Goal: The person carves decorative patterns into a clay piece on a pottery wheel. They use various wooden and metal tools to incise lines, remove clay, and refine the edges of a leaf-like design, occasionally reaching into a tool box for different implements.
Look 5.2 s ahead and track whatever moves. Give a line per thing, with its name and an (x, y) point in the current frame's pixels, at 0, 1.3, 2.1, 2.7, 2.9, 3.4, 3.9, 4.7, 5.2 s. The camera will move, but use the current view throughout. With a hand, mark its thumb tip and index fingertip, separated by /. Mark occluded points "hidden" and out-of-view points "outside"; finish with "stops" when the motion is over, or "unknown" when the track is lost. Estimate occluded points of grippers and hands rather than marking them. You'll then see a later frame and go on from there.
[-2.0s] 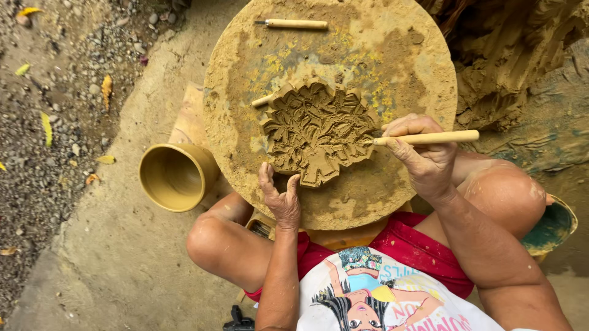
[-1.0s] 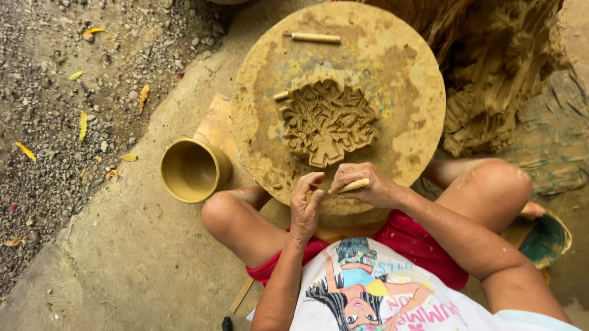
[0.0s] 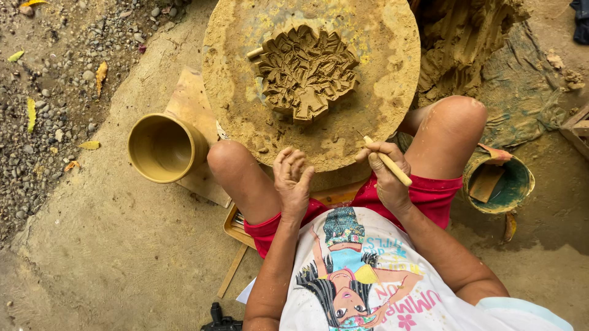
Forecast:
round pottery wheel: (311, 64) (315, 81) (318, 77) (316, 80) (319, 75) (308, 71) (302, 57) stops
wooden-handled carving tool: (387, 161) (388, 152) (378, 155) (378, 151) (384, 146) outside (361, 1) outside (276, 105)
left hand: (310, 167)/(304, 160) (311, 150)/(297, 136) (274, 135)/(270, 137) (276, 117)/(267, 123) (275, 118)/(260, 124) (248, 57)/(244, 70) (240, 31)/(242, 37) (267, 56)/(261, 50) (222, 77)/(217, 78)
right hand: (369, 155)/(367, 146) (367, 166)/(381, 140) (375, 154)/(370, 143) (372, 153)/(371, 141) (378, 151)/(378, 136) outside (352, 14)/outside (371, 7)/outside (292, 130)/(287, 116)

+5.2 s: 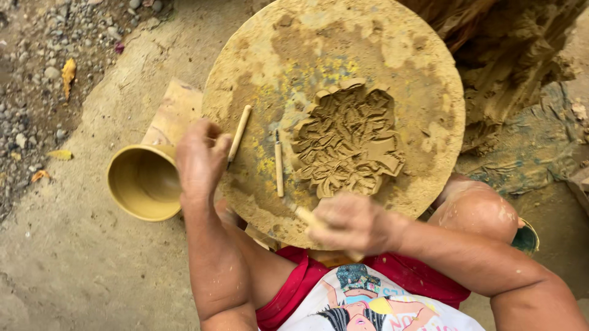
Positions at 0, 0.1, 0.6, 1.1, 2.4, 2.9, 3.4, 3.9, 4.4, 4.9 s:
wooden-handled carving tool: (315, 222) (300, 228) (287, 174) stops
tan plastic tool box: hidden hidden (250, 227) (250, 227) (276, 254) (303, 252) (338, 236) (318, 270) (320, 277) (318, 281)
left hand: (220, 135)/(213, 136) (222, 138)/(215, 136) (158, 292)/(170, 299) (259, 267)/(267, 260) outside outside/(278, 329) (318, 311)/(287, 291) outside/(284, 316) (331, 325)/(315, 308) outside
right hand: (326, 234)/(322, 222) (313, 246)/(298, 231) (311, 195)/(284, 180) (323, 208)/(323, 214) (310, 197)/(306, 178) (349, 191)/(338, 187) unknown

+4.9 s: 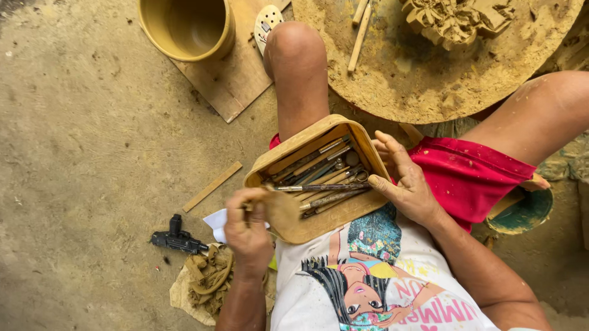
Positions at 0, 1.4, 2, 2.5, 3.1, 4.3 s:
flat leaf-shaped scraper: (280, 211) (243, 192) (301, 168) (316, 165) (304, 149) (304, 149)
left hand: (264, 203)/(263, 196) (238, 187)/(232, 174) (285, 159)/(285, 145) (308, 154)/(304, 124) (250, 184)/(246, 174) (277, 181)/(272, 160)
right hand: (369, 179)/(378, 133) (281, 218)/(278, 204) (277, 207)/(272, 203) (266, 203)/(264, 203) (266, 194)/(250, 176) (269, 193)/(267, 187)

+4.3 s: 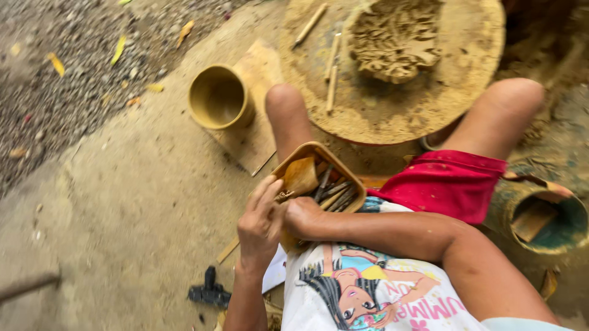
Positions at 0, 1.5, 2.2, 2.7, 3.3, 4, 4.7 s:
round pottery wheel: (392, 44) (392, 44) (392, 44) (418, 53) (401, 99) (412, 87) (412, 87)
tan plastic tool box: (318, 191) (235, 213) hidden hidden hidden hidden hidden
small metal blade knife: hidden (385, 126) (509, 68) (500, 123) (504, 99) (485, 81) (493, 87)
left hand: (281, 202)/(274, 185) (231, 239)/(234, 242) (304, 155)/(286, 156) (331, 107)/(305, 102) (306, 78)/(304, 78) (387, 60)/(368, 56) (379, 62)/(369, 62)
right hand: (285, 224)/(284, 219) (394, 128)/(388, 118) (516, 66)/(510, 61) (501, 102)/(501, 101) (494, 91)/(485, 84) (473, 78)/(461, 79) (487, 87)/(483, 86)

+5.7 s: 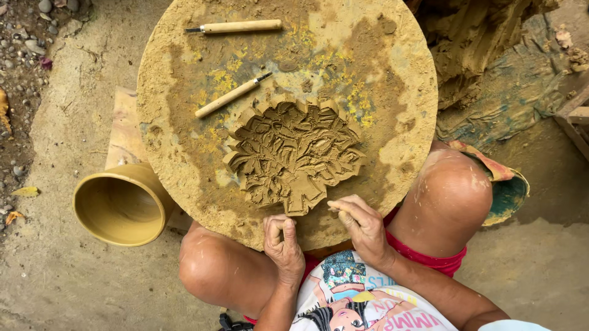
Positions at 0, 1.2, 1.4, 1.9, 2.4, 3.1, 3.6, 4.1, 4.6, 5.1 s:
small metal blade knife: (335, 210) (334, 207) (333, 206) (333, 205) (334, 203) (336, 201) (338, 199) (335, 197) (332, 218) (348, 209)
right hand: (339, 212)/(333, 203) (335, 210)/(340, 202) (334, 209)/(339, 201) (334, 208)/(338, 200) (335, 206)/(338, 198) (337, 204)/(340, 197) (336, 200)/(340, 195) (336, 202)/(341, 197) (334, 226)/(332, 218) (343, 209)/(344, 208)

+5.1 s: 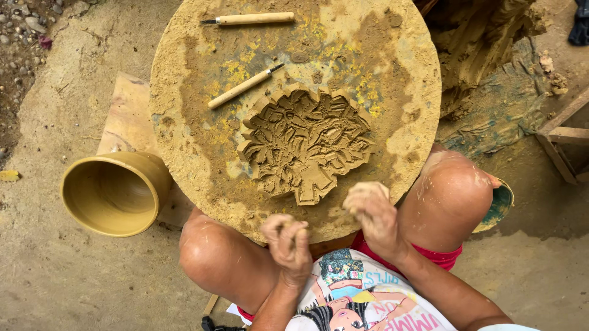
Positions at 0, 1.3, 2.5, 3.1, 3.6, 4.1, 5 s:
small metal blade knife: (353, 212) (343, 186) (330, 233) (340, 184) (338, 188) (339, 184) (333, 198)
left hand: (310, 227)/(305, 224) (321, 205)/(254, 191) (334, 230)/(326, 224) (310, 208)/(254, 191) (323, 202)/(248, 186) stops
right hand: (348, 212)/(350, 211) (344, 190)/(346, 185) (332, 229)/(336, 226) (342, 190)/(345, 183) (339, 192)/(341, 189) (342, 191)/(345, 185) (335, 198)/(339, 194)

